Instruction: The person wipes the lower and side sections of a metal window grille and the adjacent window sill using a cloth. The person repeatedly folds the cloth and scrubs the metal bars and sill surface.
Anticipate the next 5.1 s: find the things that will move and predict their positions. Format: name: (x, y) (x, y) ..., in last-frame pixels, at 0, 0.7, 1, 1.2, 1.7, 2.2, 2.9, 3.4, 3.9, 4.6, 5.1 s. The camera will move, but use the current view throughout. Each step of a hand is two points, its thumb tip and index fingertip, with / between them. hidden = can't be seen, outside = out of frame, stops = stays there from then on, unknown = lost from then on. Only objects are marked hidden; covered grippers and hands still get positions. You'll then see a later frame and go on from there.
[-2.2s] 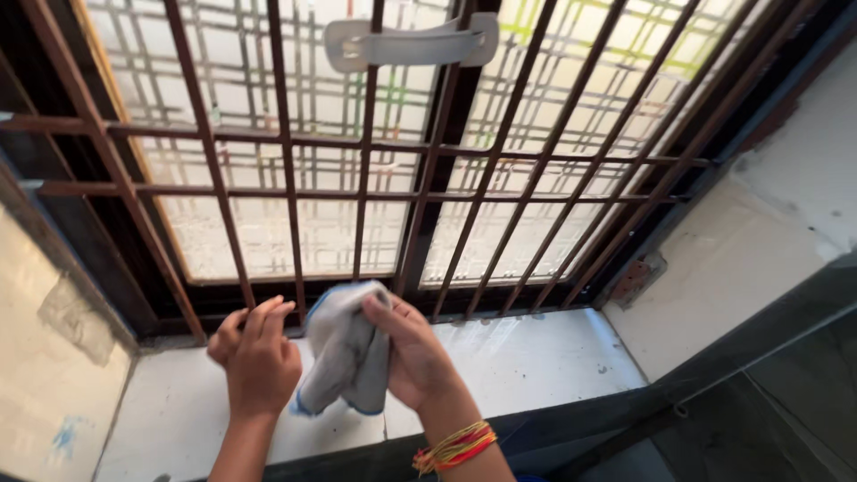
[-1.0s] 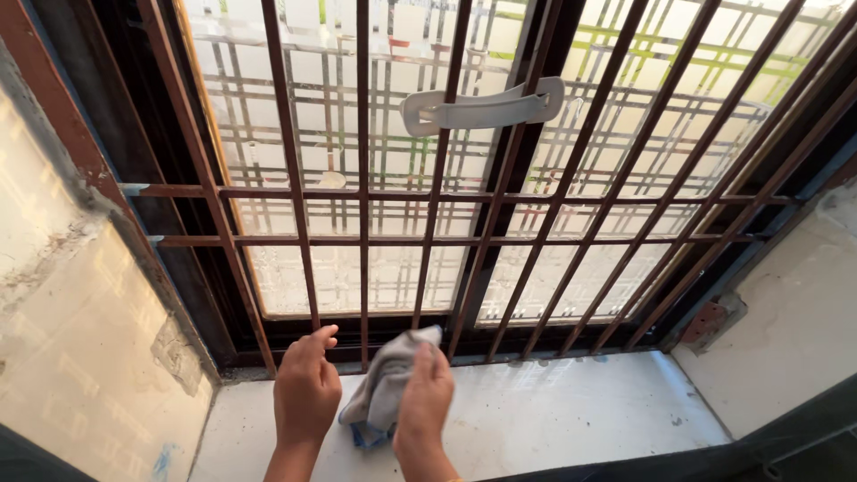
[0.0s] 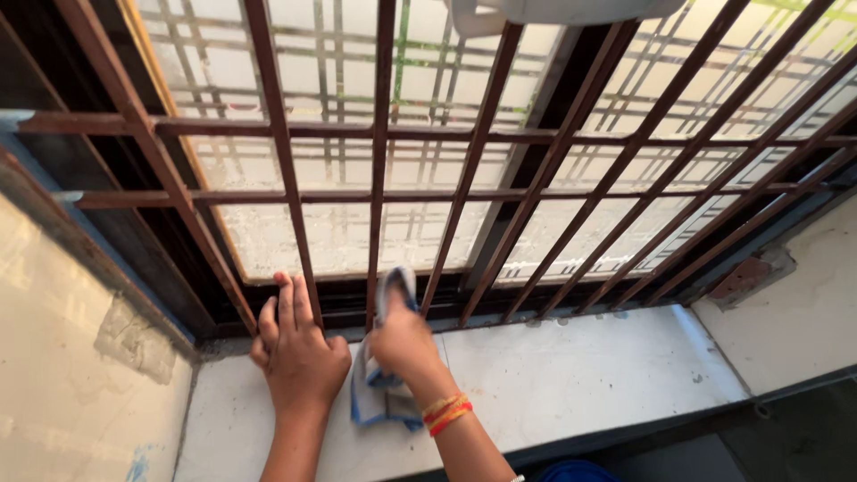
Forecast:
grey cloth with blue trim: (375, 375) (373, 367) (365, 383) (363, 369) (371, 370) (358, 377) (357, 352) (331, 392) (349, 304) (337, 394) (311, 380)
left hand: (330, 343)/(293, 281) (330, 340)/(291, 284) (330, 343)/(291, 287) (331, 343)/(290, 286) (329, 344)/(293, 284) (327, 345)/(289, 286) (314, 338)/(298, 290) (268, 351)/(226, 302) (279, 358)/(242, 293) (268, 360)/(247, 297) (271, 357)/(246, 293)
right hand: (377, 333)/(398, 280) (397, 329)/(429, 280) (364, 334)/(396, 272) (369, 336)/(370, 270) (403, 338)/(409, 284) (391, 331)/(426, 285) (378, 341)/(413, 297) (339, 335)/(380, 270) (310, 338)/(352, 277) (344, 345)/(359, 283) (317, 339)/(358, 280)

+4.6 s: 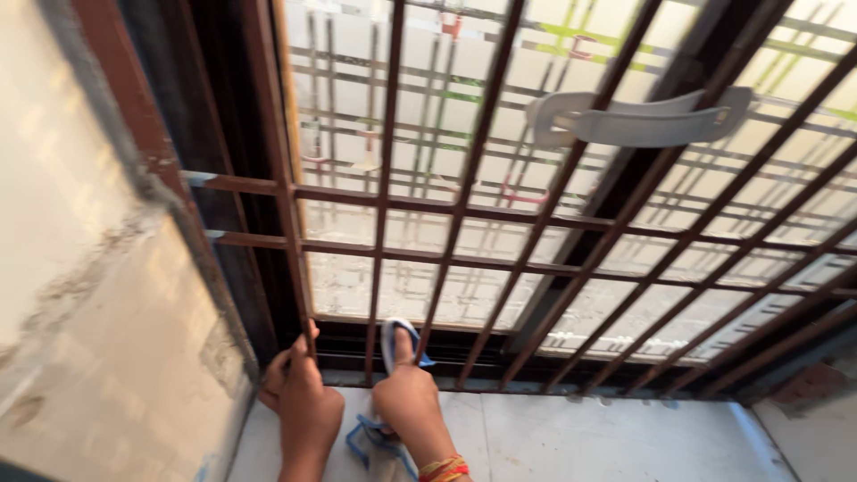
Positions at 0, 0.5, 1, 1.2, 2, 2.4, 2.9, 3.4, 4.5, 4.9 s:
grey cloth with blue trim: (378, 436) (355, 418) (374, 425) (368, 432) (411, 438) (428, 465) (410, 462) (398, 472) (356, 379) (345, 393)
left hand: (320, 391)/(312, 329) (323, 389)/(311, 325) (329, 392)/(318, 328) (325, 393)/(316, 324) (319, 391)/(313, 329) (338, 373)/(333, 352) (366, 390)/(386, 404) (367, 400)/(388, 415) (303, 373)/(314, 344) (317, 375)/(325, 338)
right hand: (391, 387)/(410, 329) (365, 378)/(409, 326) (365, 373)/(370, 317) (381, 381)/(399, 323) (439, 410)/(394, 386) (459, 428)/(410, 411) (446, 423)/(416, 409) (435, 419)/(433, 421) (338, 416)/(368, 359) (352, 384)/(345, 376)

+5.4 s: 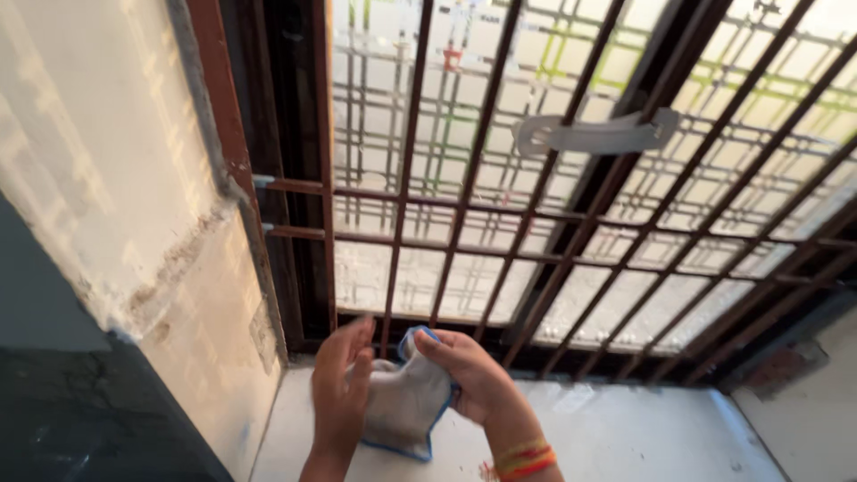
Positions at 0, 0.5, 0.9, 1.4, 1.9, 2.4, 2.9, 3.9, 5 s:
grey cloth with blue trim: (406, 399) (403, 400) (394, 408) (386, 407) (374, 337) (364, 347) (345, 388) (340, 400) (349, 337)
left hand: (369, 350)/(365, 325) (419, 346)/(419, 340) (400, 339)/(405, 344) (375, 368)/(372, 349) (336, 370)/(320, 330) (347, 371)/(322, 322) (325, 374)/(321, 326) (337, 374)/(320, 322) (326, 369)/(321, 324)
right hand: (420, 331)/(414, 346) (427, 340)/(425, 348) (444, 342)/(417, 348) (414, 345)/(412, 351) (356, 376)/(366, 357) (337, 385)/(359, 358) (357, 353)/(352, 334) (367, 358)/(395, 337) (357, 364)/(349, 340)

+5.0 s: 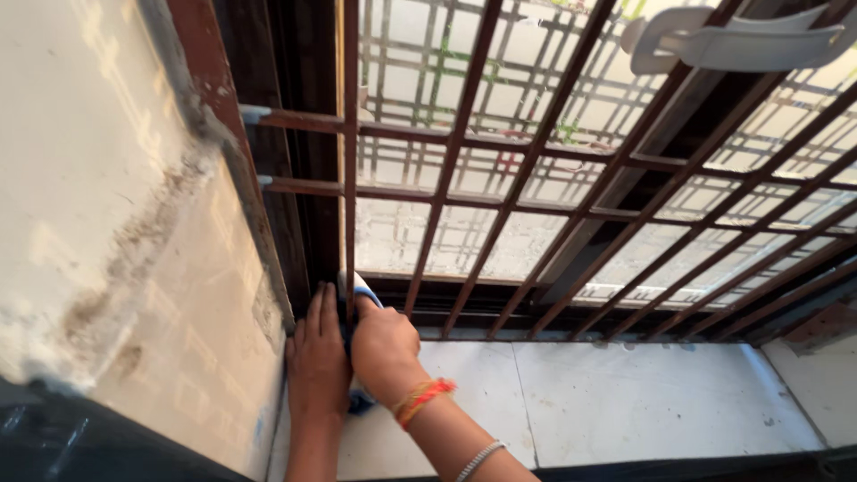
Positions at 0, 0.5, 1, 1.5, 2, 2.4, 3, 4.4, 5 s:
grey cloth with blue trim: (359, 297) (360, 361) (406, 291) (381, 291) (358, 348) (355, 292) (384, 289) (462, 378) (499, 370)
left hand: (337, 335)/(327, 285) (343, 343)/(325, 284) (350, 345)/(325, 279) (346, 359)/(328, 282) (344, 368)/(330, 279) (349, 348)/(324, 281) (349, 333)/(323, 281) (446, 317)/(466, 322) (480, 286)/(489, 305)
right hand: (371, 327)/(360, 300) (389, 321)/(390, 311) (385, 308)/(401, 292) (375, 328)/(391, 293) (359, 325)/(363, 285) (364, 330)/(354, 306) (385, 328)/(391, 290) (520, 303)/(463, 332) (600, 279)/(558, 304)

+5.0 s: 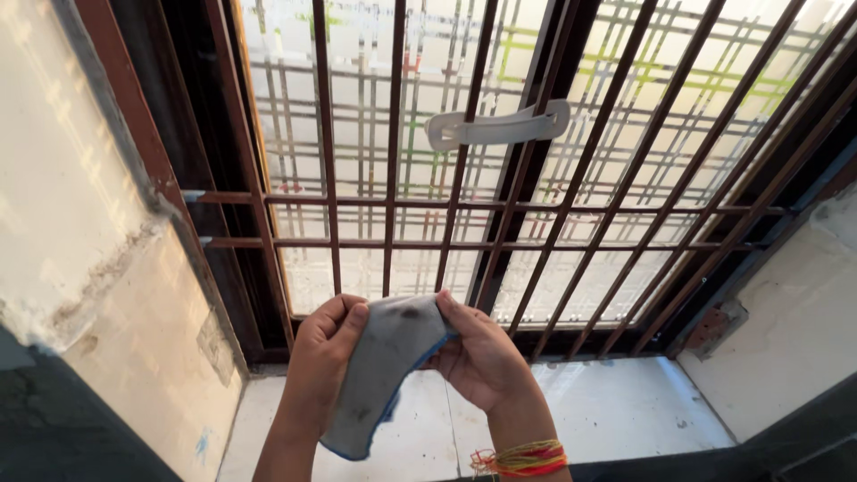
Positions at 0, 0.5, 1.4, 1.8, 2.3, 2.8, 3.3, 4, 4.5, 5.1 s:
grey cloth with blue trim: (382, 361) (405, 376) (428, 345) (477, 371) (420, 350) (407, 365) (407, 358) (409, 370) (385, 381) (412, 366)
left hand: (364, 300)/(376, 315) (398, 300)/(415, 315) (408, 280)/(396, 273) (348, 341)/(343, 325) (313, 351)/(313, 313) (315, 344)/(308, 313) (312, 342)/(311, 312) (318, 342)/(313, 314) (333, 352)/(322, 315) (317, 356)/(325, 316)
right hand: (452, 290)/(423, 310) (444, 295)/(423, 308) (470, 321)/(450, 323) (491, 325)/(483, 318) (370, 376)/(397, 328) (343, 359)/(354, 312) (353, 356)/(344, 308) (358, 351)/(371, 309) (339, 364)/(335, 315) (366, 360)/(365, 312)

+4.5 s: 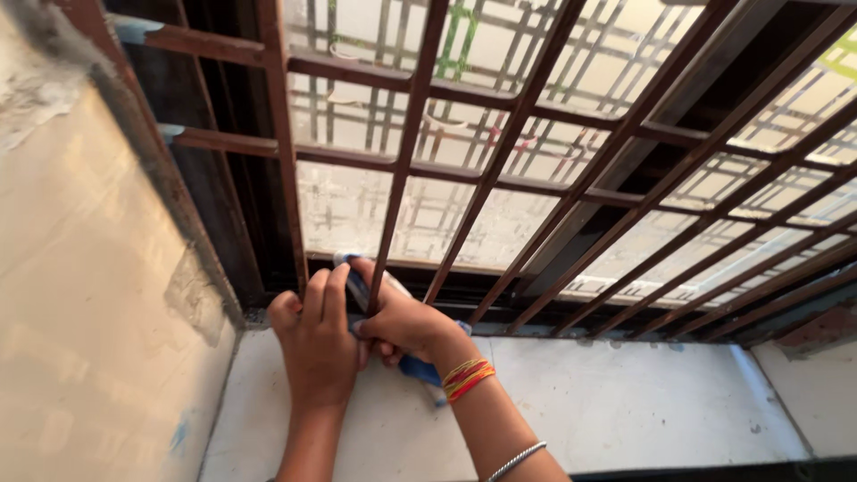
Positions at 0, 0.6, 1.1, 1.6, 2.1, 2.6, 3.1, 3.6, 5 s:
grey cloth with blue trim: (418, 359) (452, 339) (442, 343) (439, 345) (400, 367) (443, 326) (422, 325) (390, 369) (392, 325)
left hand: (353, 316)/(342, 268) (329, 318)/(343, 268) (339, 309)/(338, 264) (330, 307)/(337, 261) (341, 304)/(345, 259) (323, 310)/(338, 255) (336, 309)/(339, 257) (344, 302)/(337, 255) (304, 311)/(286, 283)
right hand: (359, 332)/(354, 262) (393, 326)/(394, 262) (380, 319)/(434, 271) (380, 314)/(429, 261) (356, 317)/(339, 261) (388, 325)/(403, 258) (365, 328)/(389, 252) (351, 324)/(340, 257) (335, 323)/(342, 291)

